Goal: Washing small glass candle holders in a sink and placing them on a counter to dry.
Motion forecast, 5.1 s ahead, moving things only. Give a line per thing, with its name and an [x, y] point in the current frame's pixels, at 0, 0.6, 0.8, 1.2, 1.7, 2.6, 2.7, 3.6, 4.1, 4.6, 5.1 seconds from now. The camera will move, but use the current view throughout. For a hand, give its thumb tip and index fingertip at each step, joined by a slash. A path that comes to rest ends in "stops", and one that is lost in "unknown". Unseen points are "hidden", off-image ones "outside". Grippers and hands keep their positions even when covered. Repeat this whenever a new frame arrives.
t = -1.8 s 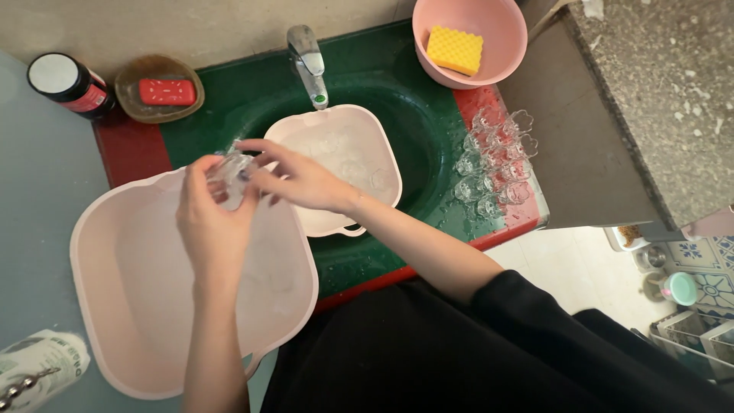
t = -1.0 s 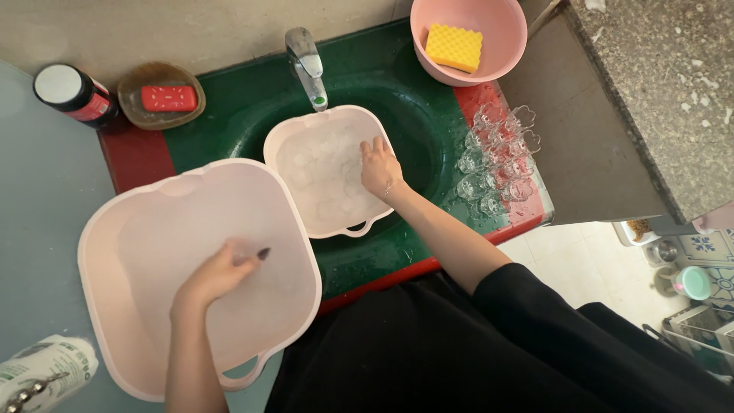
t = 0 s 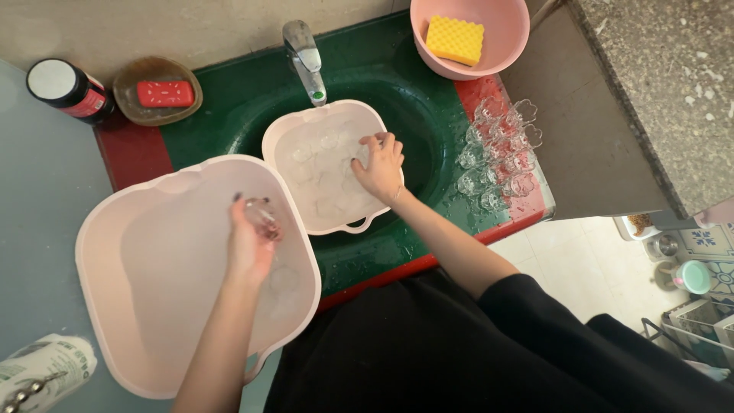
small glass candle holder: [263, 217] [290, 152] [331, 153] hidden hidden hidden hidden hidden hidden hidden hidden
small glass candle holder: hidden [279, 274] [273, 261] [261, 235] [234, 212] hidden hidden hidden hidden hidden hidden
small glass candle holder: hidden hidden hidden hidden hidden [275, 293] [278, 293] [305, 150] hidden hidden hidden
small glass candle holder: hidden hidden hidden hidden hidden hidden hidden hidden [259, 282] [247, 190] [342, 150]
left hand: [241, 199]/[264, 203] [241, 205]/[246, 192] [293, 275]/[287, 237] [273, 242]/[261, 233] [203, 194]/[240, 187] [287, 298]/[271, 295] [291, 302]/[273, 294] [283, 277]/[244, 221] [263, 276]/[262, 274] [273, 210]/[224, 160] [256, 261]/[193, 238]
right hand: [356, 165]/[362, 141] [277, 168]/[290, 130] [319, 157]/[331, 140] [315, 163]/[320, 142] [239, 239]/[216, 200] [335, 165]/[345, 131] [341, 162]/[351, 130] [297, 168]/[304, 134] [324, 186]/[316, 163] [250, 198]/[228, 181] [339, 164]/[343, 138]

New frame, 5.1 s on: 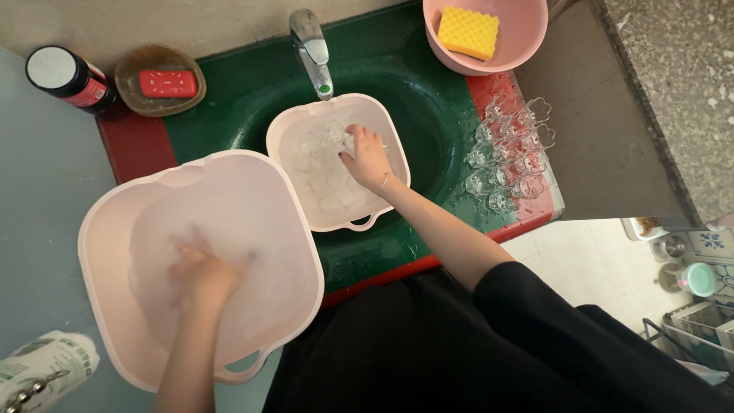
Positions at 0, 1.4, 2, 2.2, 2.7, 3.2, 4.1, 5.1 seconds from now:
small pink basin: [337, 162] [343, 163] [352, 164] [355, 162] [357, 161] [350, 161] stops
left hand: [259, 254]/[196, 230] [238, 259]/[221, 243] [209, 265]/[181, 252] [228, 233]/[200, 214] [372, 133]/[347, 110] [333, 148]/[305, 162] [335, 163]/[306, 155] [356, 147]/[342, 146]
right hand: [345, 157]/[349, 130] [398, 174]/[387, 163] [412, 184]/[401, 172] [414, 182]/[402, 171] [412, 170]/[404, 160] [353, 144]/[370, 117] [369, 147]/[373, 143] [363, 154]/[362, 148]

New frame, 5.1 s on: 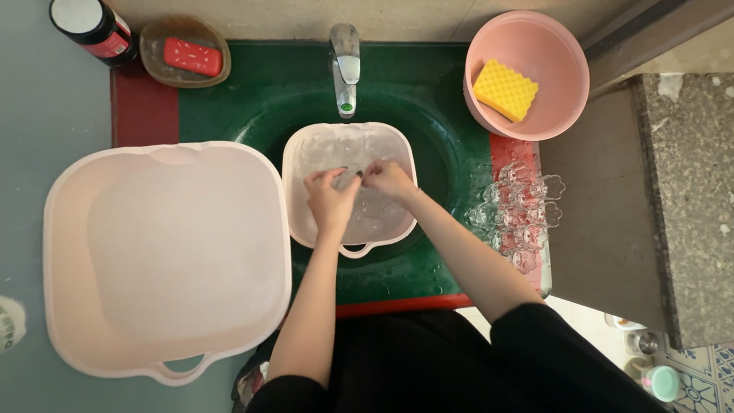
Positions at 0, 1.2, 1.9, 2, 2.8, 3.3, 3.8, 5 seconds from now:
small pink basin: [350, 186] [350, 186] [356, 194] [359, 195] [365, 205] [357, 201] [378, 207] outside
left hand: [358, 178]/[344, 172] [332, 174]/[302, 164] [347, 246]/[317, 234] [351, 246]/[313, 236] [358, 241]/[308, 233] [354, 245]/[320, 238] [362, 264]/[320, 250] outside
right hand: [364, 184]/[366, 176] [366, 172]/[377, 164] [325, 191]/[327, 148] [325, 194]/[329, 150] [326, 200]/[327, 168] [405, 166]/[421, 157] [441, 181]/[435, 165] outside

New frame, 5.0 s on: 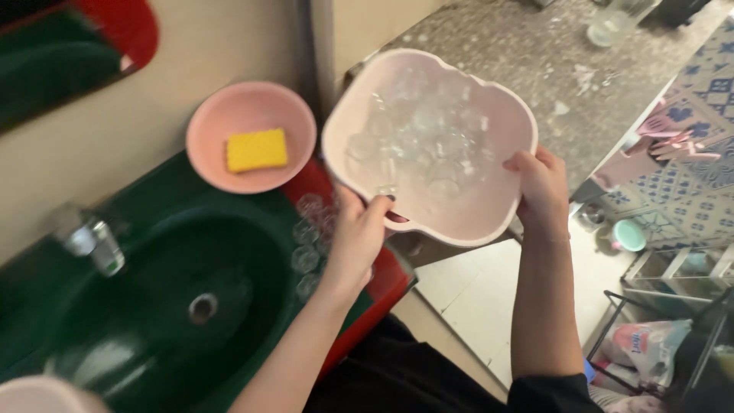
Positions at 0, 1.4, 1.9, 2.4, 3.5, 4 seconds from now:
small pink basin: [429, 147] hidden [346, 181] stops
large pink basin: [40, 398] outside outside outside outside [17, 412]
left hand: [387, 201]/[355, 158] outside outside outside outside outside
right hand: [509, 165]/[501, 156] [173, 381]/[176, 366] [144, 389]/[139, 363] [175, 369]/[175, 346] [185, 367]/[187, 338] [168, 407]/[169, 375]

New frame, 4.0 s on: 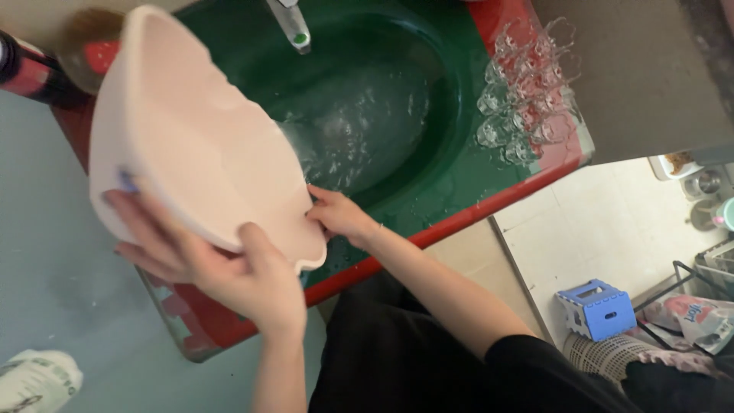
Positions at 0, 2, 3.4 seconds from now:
large pink basin: [204, 155] hidden outside
right hand: [309, 213]/[303, 185] outside outside

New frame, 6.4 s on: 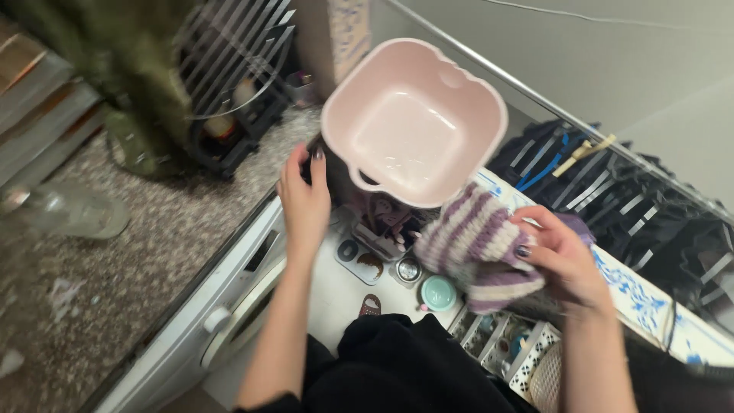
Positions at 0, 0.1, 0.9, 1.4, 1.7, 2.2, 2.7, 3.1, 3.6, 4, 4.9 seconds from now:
purple and white striped cloth: [479, 250] [424, 231] [301, 260] [355, 332] [353, 222] [347, 208] stops
bunch of tiny metal rings: hidden hidden [244, 277] [244, 277] [244, 277] [236, 289] [230, 294] [235, 298] [227, 350] [207, 373] hidden
left hand: [321, 162]/[310, 152] [310, 210]/[328, 198] outside outside/[165, 406] [197, 385]/[227, 358] [206, 379]/[226, 354] [215, 375]/[234, 352] [216, 378]/[239, 353] [211, 401]/[255, 389] [230, 402]/[250, 369] [190, 399]/[254, 365]
right hand: [522, 253]/[512, 216] [472, 246]/[460, 193] [272, 274]/[273, 264] [318, 313]/[310, 306] [304, 218]/[318, 195] [241, 293]/[226, 274] [235, 299]/[224, 285] [235, 312]/[226, 302] [230, 348]/[211, 333] [200, 369]/[196, 360] outside/[224, 403]

